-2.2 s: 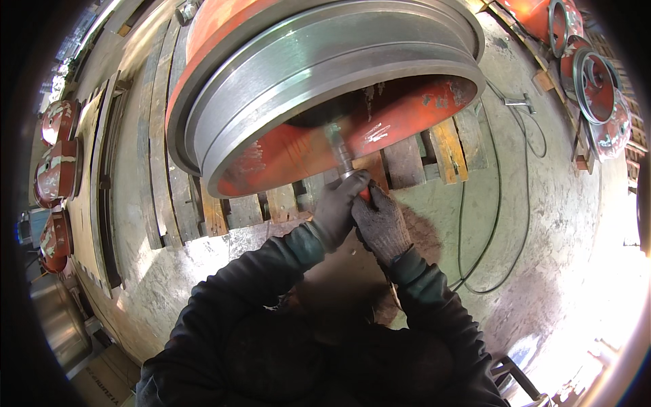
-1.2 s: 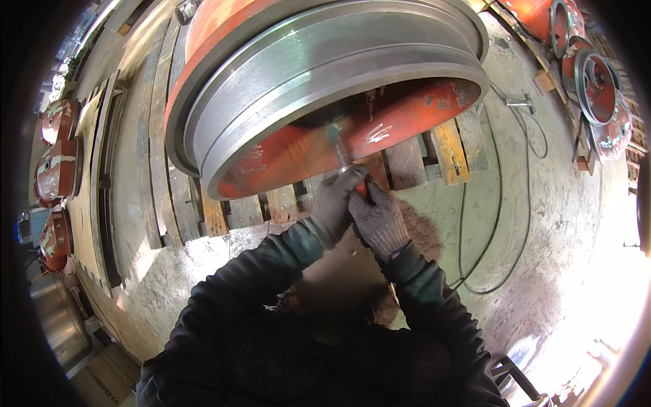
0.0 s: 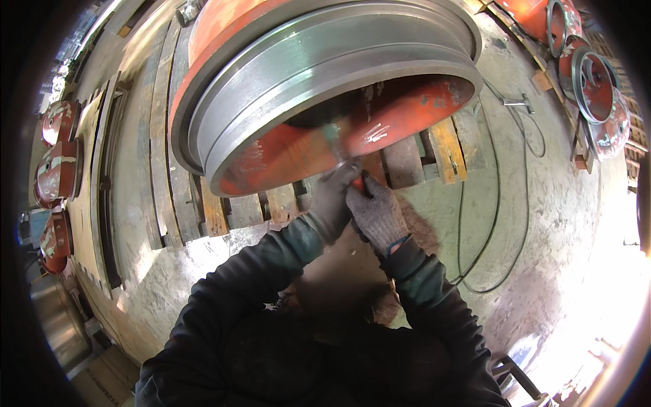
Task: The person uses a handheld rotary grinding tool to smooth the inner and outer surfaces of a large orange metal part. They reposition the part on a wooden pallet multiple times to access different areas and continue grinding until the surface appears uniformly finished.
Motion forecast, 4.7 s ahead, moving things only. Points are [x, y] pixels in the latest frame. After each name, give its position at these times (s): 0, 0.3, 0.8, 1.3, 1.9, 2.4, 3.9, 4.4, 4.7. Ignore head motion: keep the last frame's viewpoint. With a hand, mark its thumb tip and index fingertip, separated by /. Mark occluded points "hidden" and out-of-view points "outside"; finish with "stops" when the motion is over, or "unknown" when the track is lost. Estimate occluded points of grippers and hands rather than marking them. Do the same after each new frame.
large orange metal elbow casting: [322, 84] [322, 84] [322, 84] [322, 84] [322, 84] [322, 84] [322, 84] [322, 84] [336, 70]
red and silver rotary grinder: [346, 166] [347, 165] [352, 180] [382, 215] [400, 224] [402, 227] [443, 237] [442, 278] [434, 277]
left hand: [357, 193]/[361, 164] [359, 195]/[362, 164] [372, 199]/[370, 181] [353, 237]/[361, 218] [343, 189]/[340, 161] [348, 158]/[334, 114] [436, 275]/[443, 251] [197, 174]/[122, 97] [229, 125]/[178, 36]
right hand: [350, 186]/[351, 187] [352, 185]/[352, 186] [356, 202]/[358, 197] [378, 246]/[376, 239] [396, 244]/[397, 251] [399, 246]/[395, 253] [404, 271]/[406, 272] [429, 294]/[440, 293] [424, 293]/[437, 290]

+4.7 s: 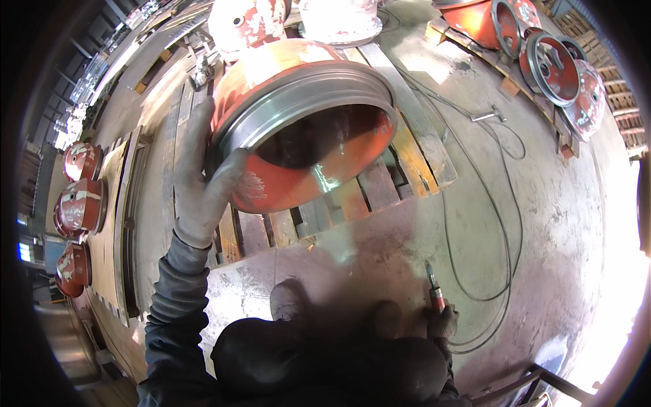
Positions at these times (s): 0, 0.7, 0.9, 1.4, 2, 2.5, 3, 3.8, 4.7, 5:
large orange metal elbow casting: [300, 120] [304, 121] [308, 122] [312, 126] [347, 101] [337, 92] [329, 87] [351, 80] [369, 87] [364, 75]
red and silver rotary grinder: [435, 294] [423, 300] stops
left hand: [237, 155]/[207, 105] [248, 212]/[202, 166] [253, 210]/[214, 177] [270, 202]/[237, 181] [348, 190]/[331, 153] [236, 114]/[238, 108] [249, 82]/[269, 71] [255, 117]/[245, 114] [279, 105]/[271, 109] [293, 97]/[280, 101]
right hand: [428, 311]/[442, 307] [446, 245]/[480, 224] [409, 166]/[453, 117] [367, 99]/[370, 72] [419, 26]/[411, 27] [330, 143]/[355, 126] [336, 148]/[344, 149] [442, 47]/[427, 53] [427, 99]/[450, 80] [452, 58]/[447, 53]

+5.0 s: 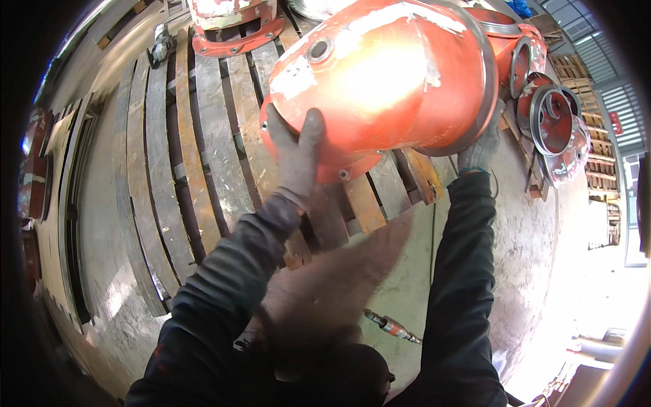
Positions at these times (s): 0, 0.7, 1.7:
large orange metal elbow casting: [381, 86] [395, 119] [396, 121]
left hand: [318, 113]/[284, 101] [280, 121]/[266, 113] [324, 58]/[303, 69]
right hand: [491, 112]/[483, 100] [472, 196]/[455, 186] [458, 100]/[479, 105]

